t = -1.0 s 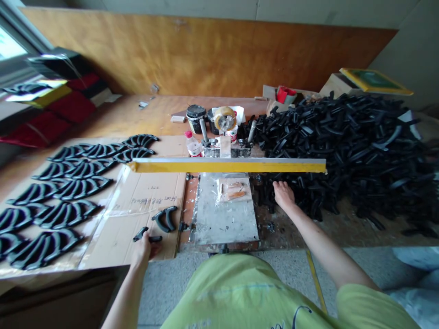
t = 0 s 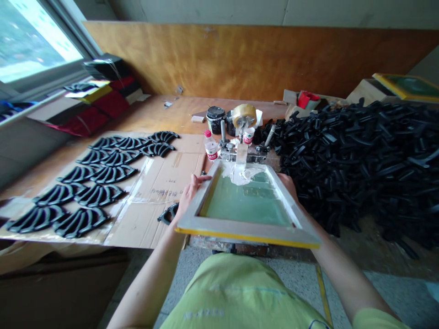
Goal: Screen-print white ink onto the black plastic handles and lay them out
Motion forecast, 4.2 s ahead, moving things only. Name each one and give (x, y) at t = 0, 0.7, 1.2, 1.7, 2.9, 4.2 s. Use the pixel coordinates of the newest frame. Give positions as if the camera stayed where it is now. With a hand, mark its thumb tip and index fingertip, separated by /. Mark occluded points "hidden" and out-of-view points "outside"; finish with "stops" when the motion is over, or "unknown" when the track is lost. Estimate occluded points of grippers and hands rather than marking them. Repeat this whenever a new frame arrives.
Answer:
screen-printing frame with yellow edge: (244, 199) (239, 207) (242, 206) (254, 162) (249, 164) (242, 207)
small squeegee: (241, 154) (240, 191) (238, 180) (241, 146) stops
black plastic handle: hidden hidden hidden (243, 190) (172, 217) (158, 223)
left hand: (198, 177)/(210, 180) (212, 201)/(210, 194) (211, 200)/(209, 193) (193, 158)/(207, 157) (167, 205)/(172, 213) (202, 189)/(208, 186)
right hand: (277, 179)/(271, 176) (249, 192)/(243, 194) (242, 186)/(237, 182) unknown

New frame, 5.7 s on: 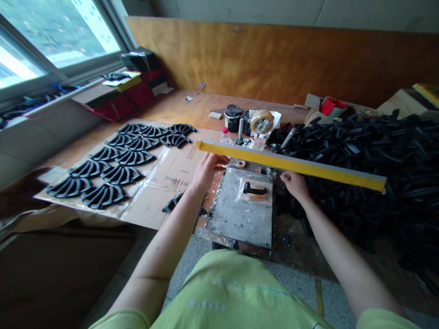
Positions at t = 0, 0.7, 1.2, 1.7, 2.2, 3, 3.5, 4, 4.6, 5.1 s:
screen-printing frame with yellow edge: (274, 163) (274, 157) (274, 157) (274, 157) (274, 157) (274, 157) (274, 157) (274, 157) (274, 157) (257, 189)
black plastic handle: (182, 203) (182, 203) (174, 202) (172, 198) (170, 186) (163, 147) (167, 152) stops
black plastic handle: hidden (186, 198) (185, 196) (184, 193) (184, 183) (175, 149) (177, 153) stops
black plastic handle: (187, 201) (187, 201) (183, 199) (181, 196) (180, 186) (170, 149) (172, 152) stops
black plastic handle: (169, 207) (169, 207) (165, 206) (163, 201) (161, 189) (157, 148) (162, 152) stops
black plastic handle: (254, 190) (169, 209) (162, 210) (160, 208) (157, 195) (152, 150) (157, 153) stops
black plastic handle: hidden hidden hidden hidden hidden hidden hidden (289, 203) (254, 190) hidden
left hand: (215, 149)/(224, 153) (172, 210)/(184, 219) (162, 212)/(166, 218) (179, 209)/(170, 203) (176, 200)/(179, 193) (166, 160)/(169, 151) (181, 181)/(181, 177) (216, 200)/(215, 197) (217, 192)/(218, 190) (215, 165)/(224, 168)
right hand: (281, 177)/(279, 176) (192, 211)/(190, 207) (188, 210)/(187, 202) (185, 205)/(179, 201) (181, 198)/(178, 191) (168, 160)/(167, 154) (232, 183)/(227, 182) (295, 211)/(291, 202) (257, 193)/(251, 190) unknown

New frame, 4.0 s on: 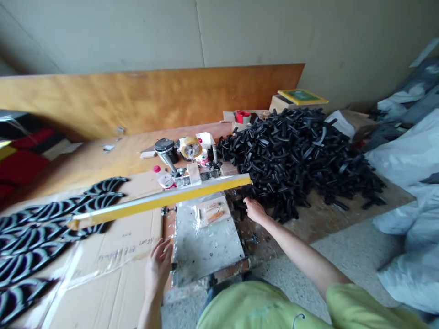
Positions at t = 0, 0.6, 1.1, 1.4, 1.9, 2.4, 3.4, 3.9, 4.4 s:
screen-printing frame with yellow edge: (178, 194) (178, 194) (189, 217) (203, 232) (203, 231) (199, 233) (191, 191) (191, 191) (191, 231)
small squeegee: (194, 174) (194, 174) (194, 174) (196, 189) (199, 210) (189, 188) (183, 178) stops
black plastic handle: (241, 206) (208, 212) hidden hidden hidden hidden hidden (134, 270) (134, 270)
left hand: (171, 247)/(171, 243) (166, 239)/(168, 235) (137, 218)/(156, 213) (173, 241)/(170, 230) (174, 241)/(173, 232) (162, 238)/(166, 229) unknown
right hand: (249, 210)/(244, 203) (211, 214)/(205, 214) unknown

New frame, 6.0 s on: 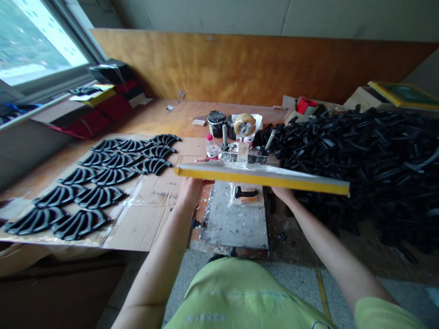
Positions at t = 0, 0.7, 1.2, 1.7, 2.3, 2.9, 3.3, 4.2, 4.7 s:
screen-printing frame with yellow edge: (254, 175) (244, 170) (244, 170) (244, 202) (241, 208) (242, 210) (248, 195) (250, 169) (250, 169)
small squeegee: (243, 153) (243, 153) (243, 153) (243, 153) (241, 180) (240, 185) (245, 153) stops
black plastic handle: (246, 193) (169, 223) (174, 219) stops
black plastic handle: hidden (274, 197) (251, 191) hidden hidden hidden hidden hidden (165, 225)
left hand: (201, 163)/(208, 164) (173, 219)/(175, 230) (189, 182)/(190, 187) (203, 182)/(211, 184) (214, 204)/(212, 198) (213, 202)/(210, 195) (199, 176)/(210, 177) unknown

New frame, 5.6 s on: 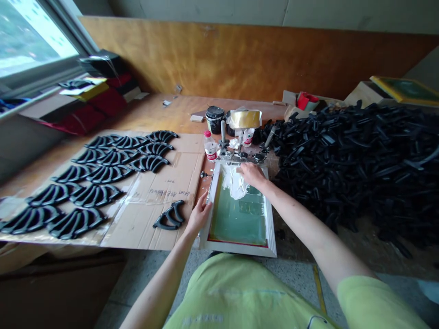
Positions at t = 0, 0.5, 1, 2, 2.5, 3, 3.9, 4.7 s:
screen-printing frame with yellow edge: (240, 207) (239, 209) (244, 202) (249, 168) (249, 168) (245, 202) (240, 209) (240, 173)
small squeegee: (241, 170) (237, 190) (245, 152) (245, 152) (245, 152) (245, 152) (237, 190) (242, 149)
left hand: (212, 203)/(209, 194) (212, 202)/(209, 194) (201, 181)/(210, 181) (158, 235)/(168, 237) (181, 189)/(187, 197) (200, 184)/(209, 184) (211, 203)/(209, 197) (202, 165)/(206, 161)
right hand: (242, 174)/(239, 171) (247, 191)/(240, 192) (260, 156)/(259, 144) (296, 187)/(293, 184) (249, 193)/(244, 192) unknown

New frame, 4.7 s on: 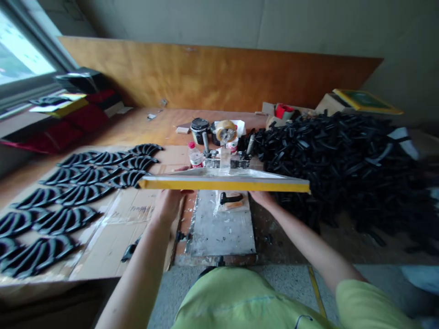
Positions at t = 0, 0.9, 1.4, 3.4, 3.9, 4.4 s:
black plastic handle: hidden (160, 225) (160, 225) (132, 195) hidden hidden
black plastic handle: (156, 232) (156, 232) (152, 232) (124, 194) hidden hidden
black plastic handle: (146, 241) (146, 241) (142, 241) (115, 194) hidden hidden
black plastic handle: (129, 252) (129, 252) (127, 251) (105, 196) hidden hidden
black plastic handle: (231, 198) (122, 274) (117, 265) (96, 200) hidden hidden
left hand: (181, 176)/(186, 171) (129, 266)/(144, 268) (131, 258)/(138, 272) unknown

